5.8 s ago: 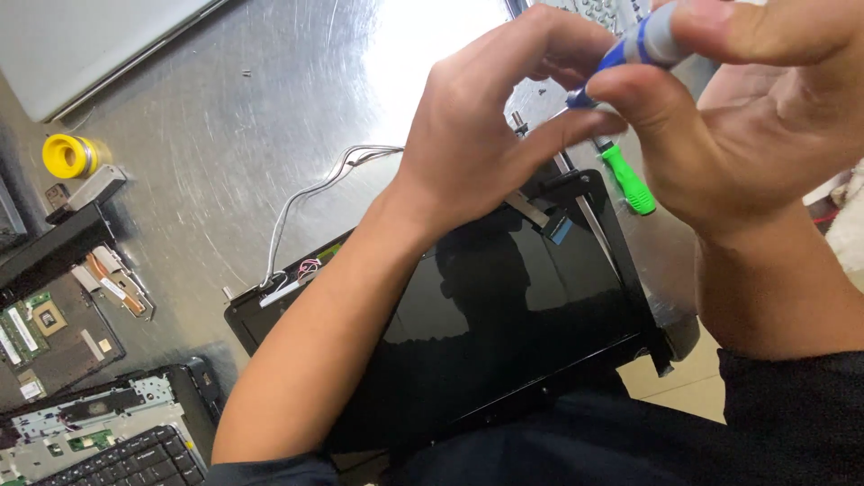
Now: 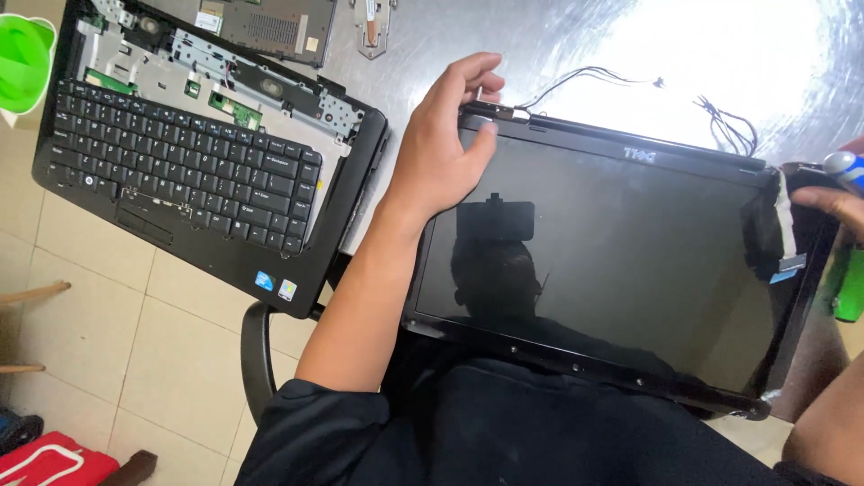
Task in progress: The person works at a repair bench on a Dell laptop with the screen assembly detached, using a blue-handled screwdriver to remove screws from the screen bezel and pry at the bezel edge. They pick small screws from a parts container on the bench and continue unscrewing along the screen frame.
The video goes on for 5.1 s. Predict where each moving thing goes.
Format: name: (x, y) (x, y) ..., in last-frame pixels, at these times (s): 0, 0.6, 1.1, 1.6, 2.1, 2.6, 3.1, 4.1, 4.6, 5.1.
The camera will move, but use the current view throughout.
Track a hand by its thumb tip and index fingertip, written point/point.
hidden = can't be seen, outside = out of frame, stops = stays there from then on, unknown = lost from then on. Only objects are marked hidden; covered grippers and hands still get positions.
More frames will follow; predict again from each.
blue and grey screwdriver: (848, 169) outside outside outside outside (822, 433) (835, 428) (861, 438) (861, 433) outside
black Dell laptop screen assembly: (607, 257) (616, 257) (603, 239) (692, 273) (639, 244) (645, 241) (647, 241) (638, 236) (647, 241) (625, 235)
left hand: (484, 126)/(497, 63) (503, 123)/(530, 82) (514, 117)/(535, 72) (653, 176)/(678, 144) (835, 406)/outside (829, 391)/(844, 392) (846, 391)/(851, 393) (843, 404)/(838, 398) (861, 429)/(852, 401) (790, 440)/(838, 402)
right hand: (796, 191)/(831, 158) (824, 190)/outside unknown

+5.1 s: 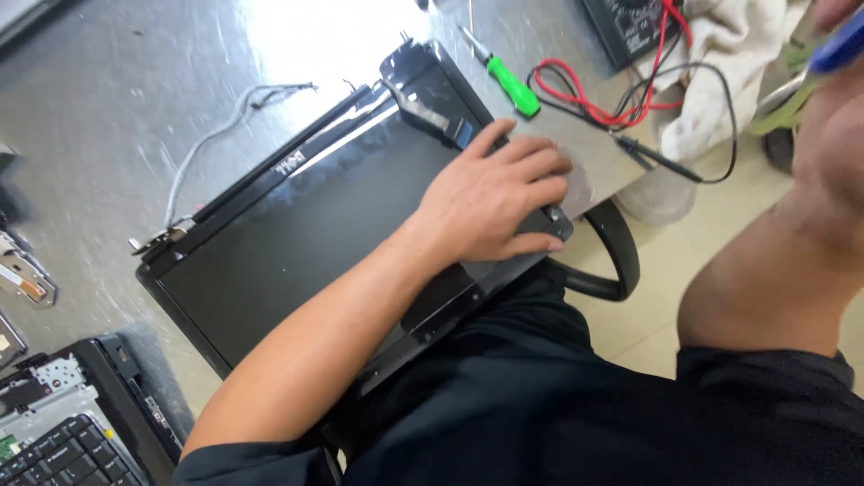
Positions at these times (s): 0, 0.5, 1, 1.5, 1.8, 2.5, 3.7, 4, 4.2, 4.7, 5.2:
blue and grey screwdriver: (834, 57) outside outside outside outside outside (566, 275) (546, 341) (545, 409) (503, 423) (440, 440)
black Dell laptop screen assembly: (356, 227) (359, 245) (368, 244) (365, 242) (385, 245) stops
tiny dark screw: hidden hidden outside outside outside outside (431, 383) (415, 482) outside outside outside
left hand: (559, 252)/(553, 198) (562, 268)/(594, 193) (544, 267)/(591, 182) (579, 235)/(600, 156) (523, 89)/(533, 74) outside (322, 410)/(331, 392) outside/(415, 482) outside outside outside

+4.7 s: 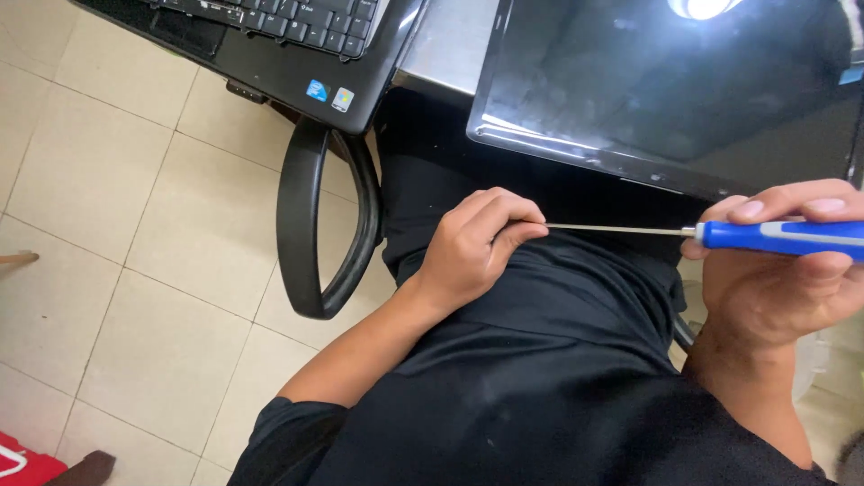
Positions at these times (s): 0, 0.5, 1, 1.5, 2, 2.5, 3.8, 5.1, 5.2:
blue and grey screwdriver: (743, 236) (661, 205) (650, 195) (620, 138) (589, 112) (491, 32) (498, 34) stops
black Dell laptop screen assembly: (675, 81) (675, 81) (675, 81) (675, 81) (640, 111) (664, 87) (590, 69) (568, 62) (568, 62)
tiny dark screw: (545, 225) (494, 189) (478, 156) (471, 116) (458, 105) hidden hidden hidden hidden
left hand: (543, 226)/(539, 223) (496, 196)/(487, 188) (479, 162)/(475, 147) (450, 136)/(446, 147) (463, 112)/(441, 132) stops
right hand: (842, 264)/(816, 213) (745, 225)/(733, 181) (717, 214)/(720, 179) (668, 153)/(691, 124) (612, 118)/(656, 90) (483, 61)/outside (521, 37)/outside (559, 14)/outside (532, 18)/outside

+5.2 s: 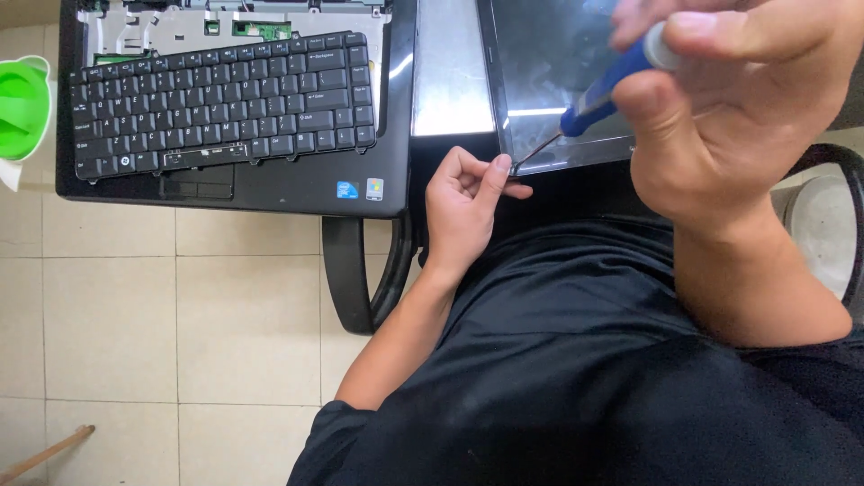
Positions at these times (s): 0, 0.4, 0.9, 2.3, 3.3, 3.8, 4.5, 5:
blue and grey screwdriver: (598, 99) (601, 108) (607, 97) (571, 98) (667, 176) (773, 128) (807, 102) (835, 90)
black Dell laptop screen assembly: (574, 65) (575, 63) (570, 59) (568, 59) (636, 26) stops
left hand: (505, 160)/(486, 185) (506, 161)/(486, 185) (506, 160)/(486, 185) (505, 158)/(485, 181) (539, 219)/(519, 218) (614, 202)/(597, 200) (671, 147)/(647, 146) (648, 167)/(636, 151)
right hand: (641, 81)/(701, 35) (627, 101)/(694, 47) (648, 100)/(704, 30) (621, 84)/(662, 39) (743, 164)/(822, 97) outside (788, 118)/outside outside

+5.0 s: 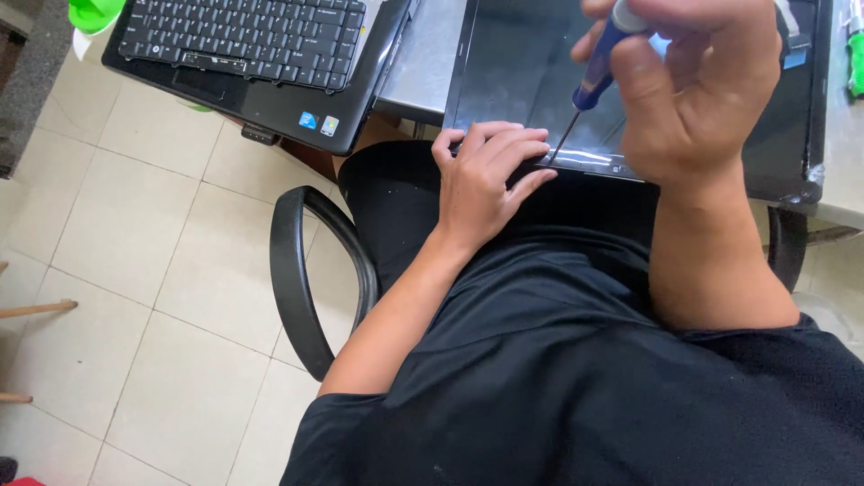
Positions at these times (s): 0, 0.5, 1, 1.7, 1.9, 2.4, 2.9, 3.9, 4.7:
blue and grey screwdriver: (598, 74) (627, 80) (618, 82) (627, 83) (635, 92) (614, 89) (652, 82) (765, 129) (744, 140)
tiny dark screw: hidden hidden hidden hidden hidden hidden (559, 121) (533, 117) (532, 114)
left hand: (553, 168)/(544, 150) (556, 158)/(552, 148) (559, 159)/(552, 156) (539, 159)/(546, 157) (534, 158)/(547, 159) (538, 159)/(552, 153) (553, 165)/(552, 151) (519, 122)/(530, 117) (525, 126)/(531, 119)
right hand: (622, 48)/(649, 14) (648, 47)/(705, 17) (615, 82)/(672, 38) (629, 82)/(696, 39) (626, 91)/(701, 45) (597, 97)/(651, 50) (648, 87)/(743, 51) (851, 164)/outside (804, 163)/outside

